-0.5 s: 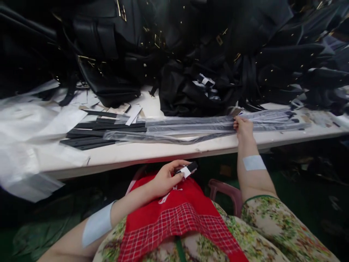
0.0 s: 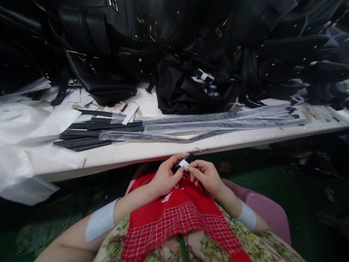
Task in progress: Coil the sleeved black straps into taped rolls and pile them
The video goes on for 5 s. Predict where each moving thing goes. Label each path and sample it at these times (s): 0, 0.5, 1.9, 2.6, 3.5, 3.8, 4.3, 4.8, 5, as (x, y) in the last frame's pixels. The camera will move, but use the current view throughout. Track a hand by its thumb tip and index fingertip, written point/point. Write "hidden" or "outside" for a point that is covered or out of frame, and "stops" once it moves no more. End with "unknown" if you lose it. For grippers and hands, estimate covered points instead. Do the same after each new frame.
coiled sleeved black strap with white band: (185, 162) (185, 162) hidden (205, 75) stops
black strap in clear sleeve: (188, 140) (188, 140) (188, 140) (188, 140) (178, 139) (176, 147) (191, 145) (189, 158) (193, 173)
right hand: (189, 168)/(188, 173) (186, 166)/(189, 174) (193, 148)/(193, 149) (201, 78)/(203, 74) (185, 147)/(183, 148) (184, 152)/(184, 141) (248, 141)/(244, 139) (215, 173)/(215, 174) (214, 161)/(209, 155)

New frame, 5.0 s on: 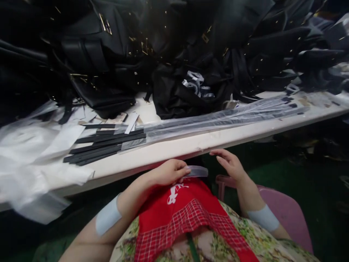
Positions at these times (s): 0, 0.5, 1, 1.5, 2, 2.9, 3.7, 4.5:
black strap in clear sleeve: (196, 172) (193, 169) (187, 155) (190, 158) (210, 154) (200, 161) (199, 157) (193, 154)
left hand: (193, 169)/(187, 178) (160, 184)/(153, 194) (131, 128)/(130, 132) (173, 131)/(179, 125) (191, 160)/(189, 158) (202, 159)/(198, 172) (203, 148)/(205, 165) (195, 138)/(203, 160)
right hand: (216, 159)/(211, 153) (217, 166)/(218, 166) (201, 170)/(201, 171) (206, 172)/(199, 189) (243, 153)/(235, 168) (206, 158)/(199, 157) (203, 156)/(201, 146) (193, 164)/(189, 167)

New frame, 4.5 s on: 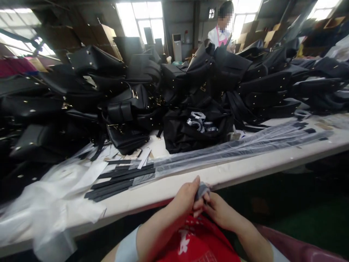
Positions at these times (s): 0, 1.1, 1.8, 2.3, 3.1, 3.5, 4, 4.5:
black strap in clear sleeve: (202, 192) (184, 178) (197, 187) (199, 177) (195, 182) (206, 227) (197, 229) (192, 225)
left hand: (197, 175)/(208, 200) (174, 159)/(186, 162) (191, 168)/(198, 187) (189, 164)/(193, 170) (185, 172)/(190, 178) (210, 215)/(210, 201) (196, 204)/(203, 216) (195, 220)/(197, 216)
right hand: (199, 206)/(196, 209) (191, 224)/(186, 231) (209, 181)/(208, 195) (206, 179)/(200, 181) (199, 183)/(195, 186) (206, 227)/(209, 226) (201, 232)/(195, 224) (196, 232)/(195, 225)

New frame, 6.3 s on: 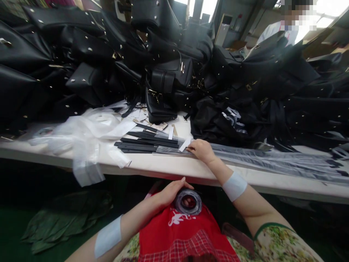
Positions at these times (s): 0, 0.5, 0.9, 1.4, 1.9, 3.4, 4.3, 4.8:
black strap in clear sleeve: (188, 202) (190, 200) (193, 198) (194, 200) (198, 202) (197, 197) hidden hidden
white paper strip: (190, 148) (204, 177) (202, 199) (201, 197) (204, 194) (201, 196) hidden hidden
left hand: (185, 178)/(193, 191) (187, 176)/(195, 190) (192, 175)/(199, 189) (195, 181)/(198, 189) (205, 199)/(200, 197) (205, 202)/(203, 202) unknown
right hand: (188, 149)/(189, 149) (211, 178)/(211, 175) (208, 202)/(204, 201) (199, 197)/(200, 198) (203, 193)/(205, 196) (204, 198)/(197, 193) (274, 140)/(268, 144) (273, 144)/(268, 147)

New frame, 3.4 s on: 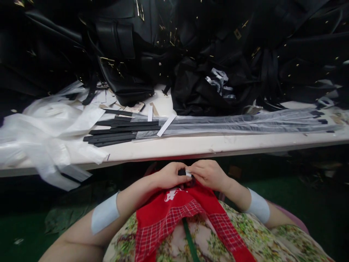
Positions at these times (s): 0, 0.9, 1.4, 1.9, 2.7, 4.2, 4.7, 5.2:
black strap in clear sleeve: (184, 175) hidden hidden (201, 171) (196, 163) (192, 157) (200, 145) (208, 133)
white paper strip: (189, 173) hidden hidden (203, 172) (199, 163) (194, 161) (200, 145) (206, 128)
small piece of clear tape: hidden hidden (259, 105) (258, 113) (203, 166) hidden hidden hidden
right hand: (192, 174)/(185, 171) (263, 101)/(257, 107) (262, 105)/(257, 109) (258, 110)/(254, 116) (206, 165)/(204, 170) unknown

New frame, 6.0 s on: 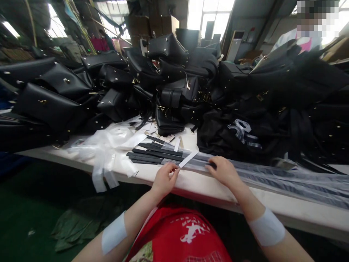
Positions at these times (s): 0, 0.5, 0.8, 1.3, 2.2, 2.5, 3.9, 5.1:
black strap in clear sleeve: (204, 167) (209, 168) (203, 176) (222, 190) (219, 223) (214, 210) (234, 200) (258, 226)
white paper strip with brown back: (187, 159) (183, 144) stops
left hand: (179, 169)/(179, 170) (179, 151)/(177, 152) (177, 157)/(176, 159) unknown
right hand: (209, 164)/(210, 162) (209, 170)/(207, 163) (218, 175)/(209, 170) (236, 190)/(232, 185) (225, 234)/(220, 207) (234, 217)/(224, 203) (231, 210)/(224, 226) (270, 219)/(270, 220)

